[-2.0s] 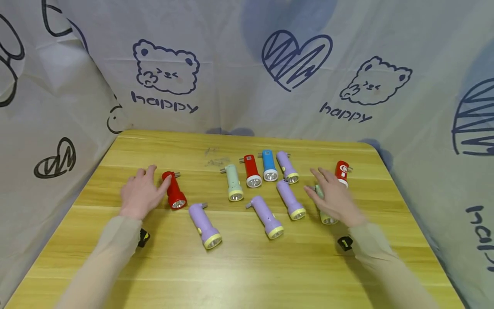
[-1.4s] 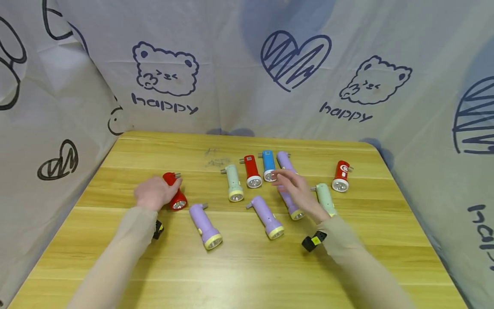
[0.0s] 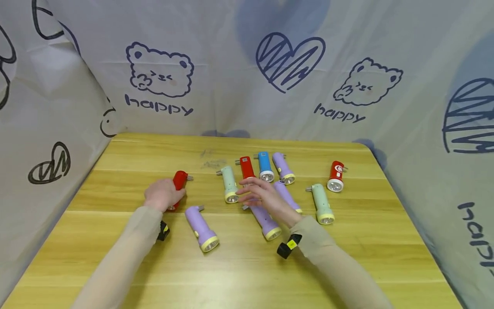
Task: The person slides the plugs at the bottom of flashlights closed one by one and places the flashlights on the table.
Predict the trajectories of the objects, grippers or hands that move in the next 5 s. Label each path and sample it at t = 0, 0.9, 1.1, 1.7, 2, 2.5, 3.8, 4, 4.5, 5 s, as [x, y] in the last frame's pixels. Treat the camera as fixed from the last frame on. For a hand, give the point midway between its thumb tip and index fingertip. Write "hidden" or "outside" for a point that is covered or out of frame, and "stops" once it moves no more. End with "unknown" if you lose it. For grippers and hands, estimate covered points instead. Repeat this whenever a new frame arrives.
all-red flashlight: [177, 189] [199, 182] [206, 181] [222, 182] [229, 183] [230, 184] [229, 185] [229, 185] stops
left hand: [181, 193] [202, 186] [211, 184] [226, 181] [232, 184] [230, 189] [236, 186] [236, 186] stops
right hand: [243, 184] [245, 177] [246, 175] [246, 167] [243, 167] [241, 168] stops

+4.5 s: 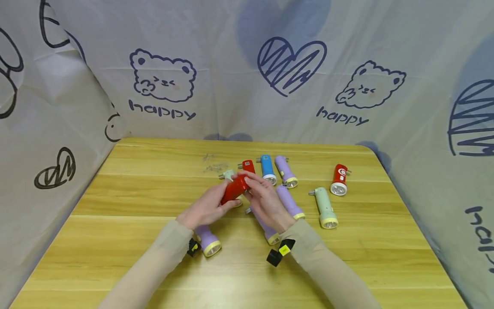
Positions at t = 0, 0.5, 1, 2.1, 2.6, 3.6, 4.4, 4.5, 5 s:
all-red flashlight: [233, 191] [235, 190] [234, 190] [234, 190] [229, 186] [191, 161] [171, 163] stops
left hand: [239, 192] [238, 194] [236, 194] [237, 192] [231, 188] [194, 162] [174, 165] [175, 167] [174, 169]
right hand: [240, 174] [241, 172] [243, 173] [245, 172] [249, 170] [250, 178] [246, 184] stops

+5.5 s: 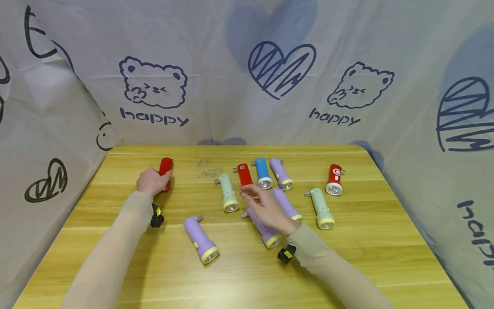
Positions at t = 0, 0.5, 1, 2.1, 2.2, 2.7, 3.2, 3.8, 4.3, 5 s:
purple flashlight with yellow rim: [201, 239] [201, 239] [201, 239] [201, 239] [201, 239] [203, 237] [196, 217] [195, 205] [197, 193] [216, 181]
left hand: [169, 176] [165, 168] [175, 162] [204, 220] [207, 224] [212, 226] [208, 214] [205, 205] [205, 189] [213, 175]
right hand: [240, 190] [243, 189] [249, 184] [241, 197] [241, 197] [240, 198] [240, 199] [239, 199] [241, 197] [249, 183]

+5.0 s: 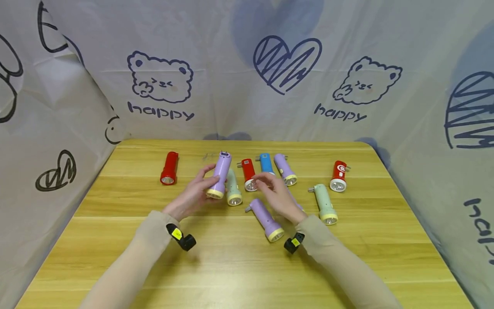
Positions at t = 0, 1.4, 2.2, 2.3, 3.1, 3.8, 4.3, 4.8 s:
purple flashlight with yellow rim: [220, 175] [230, 177] [234, 177] stops
left hand: [217, 170] [236, 180] [236, 179] [237, 179] [236, 179] stops
right hand: [252, 178] [242, 163] [239, 164] [240, 164] [238, 166] [241, 165] stops

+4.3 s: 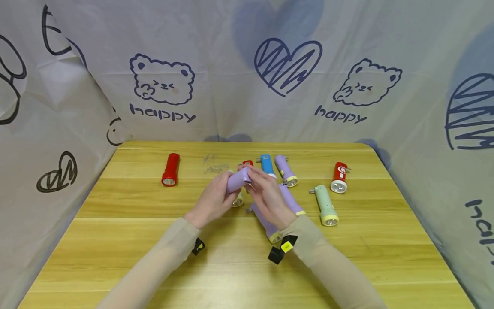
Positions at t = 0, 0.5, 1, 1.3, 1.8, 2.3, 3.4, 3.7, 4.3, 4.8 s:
purple flashlight with yellow rim: [236, 181] [236, 180] [235, 182] [237, 182] [236, 185] [238, 187] [221, 172] [213, 168] [203, 167] [200, 169]
left hand: [237, 182] [234, 181] [236, 182] [237, 184] [237, 186] [239, 191] [221, 175] [215, 172] [206, 172] [203, 174]

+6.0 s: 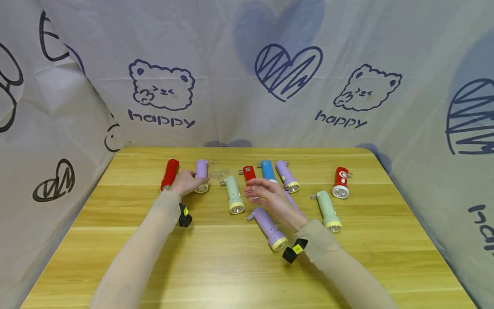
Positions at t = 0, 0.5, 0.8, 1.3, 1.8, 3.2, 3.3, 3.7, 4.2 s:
pale green flashlight: [234, 195] [234, 195] [234, 195] [234, 195] [234, 195] [234, 193] [235, 193] [240, 192] [241, 187]
right hand: [247, 184] [247, 184] [246, 185] [235, 187] [227, 186] [223, 193] [224, 192] [229, 192] [229, 190]

